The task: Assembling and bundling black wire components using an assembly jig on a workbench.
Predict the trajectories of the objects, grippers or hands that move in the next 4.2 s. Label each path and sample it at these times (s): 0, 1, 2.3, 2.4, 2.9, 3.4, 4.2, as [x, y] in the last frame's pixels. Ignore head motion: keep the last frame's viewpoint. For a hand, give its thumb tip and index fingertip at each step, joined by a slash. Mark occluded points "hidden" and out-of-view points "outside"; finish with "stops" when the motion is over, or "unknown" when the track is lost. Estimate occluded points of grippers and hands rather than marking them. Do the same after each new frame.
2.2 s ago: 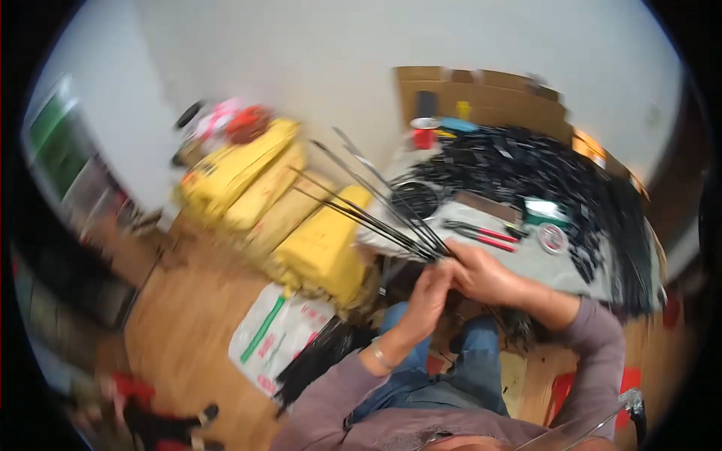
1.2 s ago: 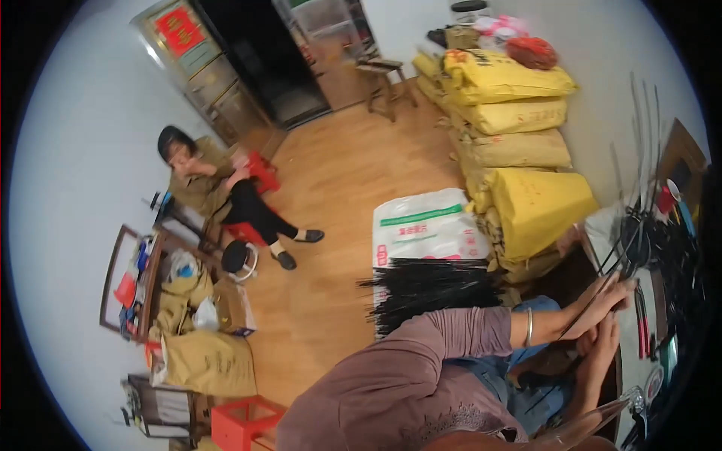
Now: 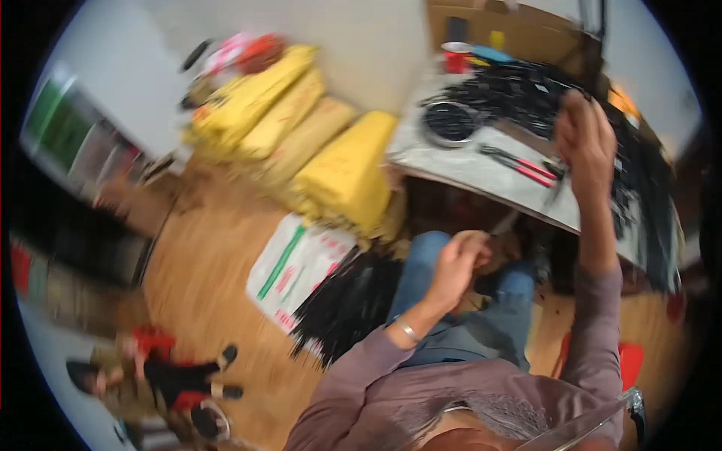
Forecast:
bundle of black wire ribs: [587, 90] [568, 141] [579, 105] [586, 113] [565, 118] [521, 106] [532, 112]
red-handled pliers: [519, 165] [519, 165] [519, 165] [519, 165] [519, 165] [516, 168] [613, 180]
left hand: [478, 238]/[486, 235] [571, 99]/[571, 117] [590, 94]/[590, 94] [599, 99]/[599, 103] [577, 103]/[581, 113] [538, 105]/[540, 100] [545, 159]/[556, 164]
right hand: [576, 104]/[562, 106] [571, 200]/[567, 182] [653, 218]/[653, 221] [662, 214]/[661, 219] [582, 165]/[584, 163] [520, 186]/[527, 172] [531, 154]/[529, 148]

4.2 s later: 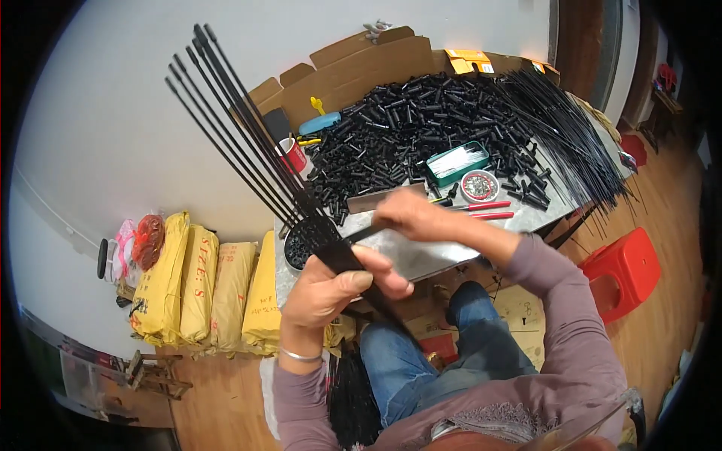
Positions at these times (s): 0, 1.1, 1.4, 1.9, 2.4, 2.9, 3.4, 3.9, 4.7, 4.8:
bundle of black wire ribs: [322, 237] [382, 230] [390, 234] [396, 223] [389, 222] [390, 252] [393, 244] [393, 251] [400, 227] [406, 222]
left hand: [365, 277]/[385, 262] [399, 241]/[408, 234] [415, 257]/[423, 250] [399, 275]/[397, 258] [398, 268]/[384, 251] [388, 225]/[390, 207] [390, 217]/[392, 196] [389, 218]/[390, 203] [414, 216]/[415, 203] [416, 214]/[420, 204]
right hand: [382, 224]/[375, 221] [432, 218]/[424, 216] [376, 195]/[363, 188] [380, 207]/[369, 210] [379, 205]/[370, 207] [390, 261]/[383, 265] [402, 262]/[394, 258] [413, 229]/[397, 210] [461, 159]/[460, 154] [460, 157]/[463, 152]

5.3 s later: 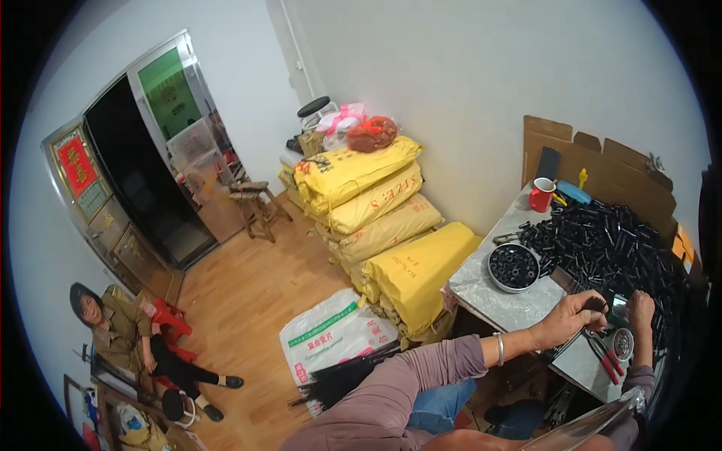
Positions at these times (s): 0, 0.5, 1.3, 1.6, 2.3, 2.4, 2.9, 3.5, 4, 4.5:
bundle of black wire ribs: [587, 310] [583, 314] [577, 331] [577, 331] [579, 331] [580, 331] [578, 333] [576, 328] [578, 333] [580, 334]
thin silver wire: hidden hidden hidden [627, 292] [606, 306] [606, 306] [604, 307] [598, 308] stops
left hand: [599, 313]/[604, 311] [596, 318]/[604, 311] [596, 314]/[603, 307] [596, 311]/[602, 306] [597, 311]/[604, 307] [598, 311]/[604, 307] [593, 318]/[600, 313] [587, 324]/[596, 315] [586, 332]/[594, 321] [586, 334]/[596, 320]
right hand: [634, 300]/[634, 303] [631, 307]/[630, 305] [626, 309]/[627, 309] [631, 294]/[630, 293] [609, 310]/[612, 307] [609, 310]/[613, 306] [608, 311]/[614, 307] [597, 317]/[608, 311] [595, 321]/[606, 317] [595, 319]/[609, 313]

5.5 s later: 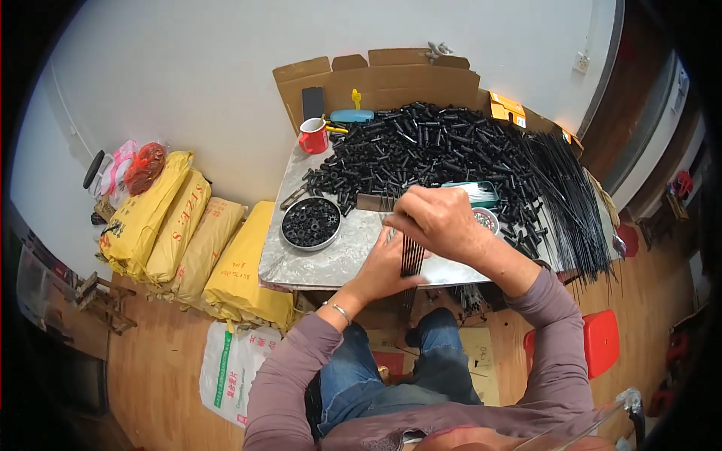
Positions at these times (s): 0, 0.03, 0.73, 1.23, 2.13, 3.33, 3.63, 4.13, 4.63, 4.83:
bundle of black wire ribs: [412, 248] [412, 251] [396, 245] stops
thin silver wire: [389, 215] [390, 213] [408, 238] [448, 283] [461, 273] [459, 275] [460, 274] [460, 271] [463, 270] [465, 268]
left hand: [427, 279]/[423, 250] [422, 282]/[421, 252] [408, 296]/[404, 243] stops
right hand: [393, 223]/[410, 217] [393, 220]/[410, 215] [432, 193]/[432, 192] [472, 185]/[473, 183] [468, 193]/[469, 192] [409, 196]/[406, 191] [409, 195]/[408, 189] [411, 196]/[409, 193] [407, 192]/[402, 187] [407, 190]/[403, 186]

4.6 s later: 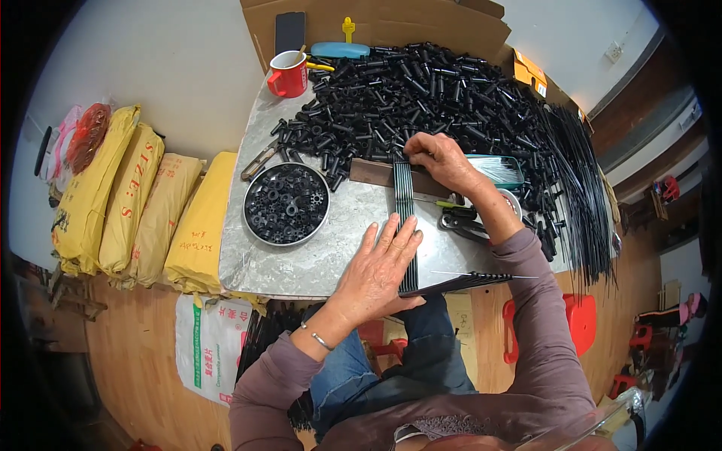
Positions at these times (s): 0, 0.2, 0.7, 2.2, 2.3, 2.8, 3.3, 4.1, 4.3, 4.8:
thin silver wire: [487, 275] [491, 273] [482, 273] [472, 321] [472, 321] [475, 324] [477, 318] [481, 321] [483, 322] [479, 310]
thin silver wire: [404, 157] [407, 156] [406, 161] [408, 170] stops
right hand: [416, 158]/[409, 150] [418, 156]/[412, 150] [418, 157]/[416, 157] [428, 165]/[425, 163] [426, 164]/[422, 163] [427, 165]/[422, 163] [421, 161]/[424, 161] [416, 155]/[415, 148] [434, 164]/[431, 161] [420, 182]/[408, 173]

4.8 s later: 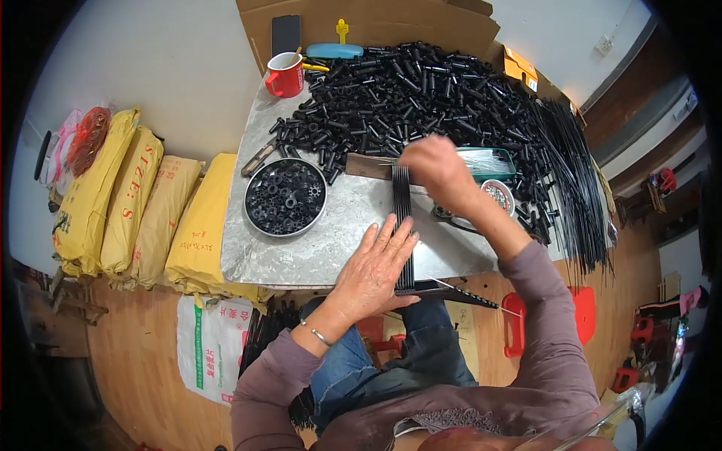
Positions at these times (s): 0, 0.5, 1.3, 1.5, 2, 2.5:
bundle of black wire ribs: [403, 225] [232, 269] [381, 354] [453, 253] [364, 302] [430, 345]
thin silver wire: [477, 298] [484, 276] [498, 220] [502, 201] hidden hidden
thin silver wire: [403, 165] [386, 394] [469, 222] [480, 184] [452, 277] [429, 331]
left hand: [413, 299]/[416, 237] [213, 205]/[248, 172] [397, 361]/[395, 366] [453, 286]/[449, 297] [403, 337]/[405, 335] [439, 346]/[443, 340]
right hand: [415, 175]/[404, 166] [385, 364]/[370, 368] [407, 422]/[390, 410] [395, 391]/[373, 358] [376, 378]/[376, 367] [450, 327]/[422, 316]

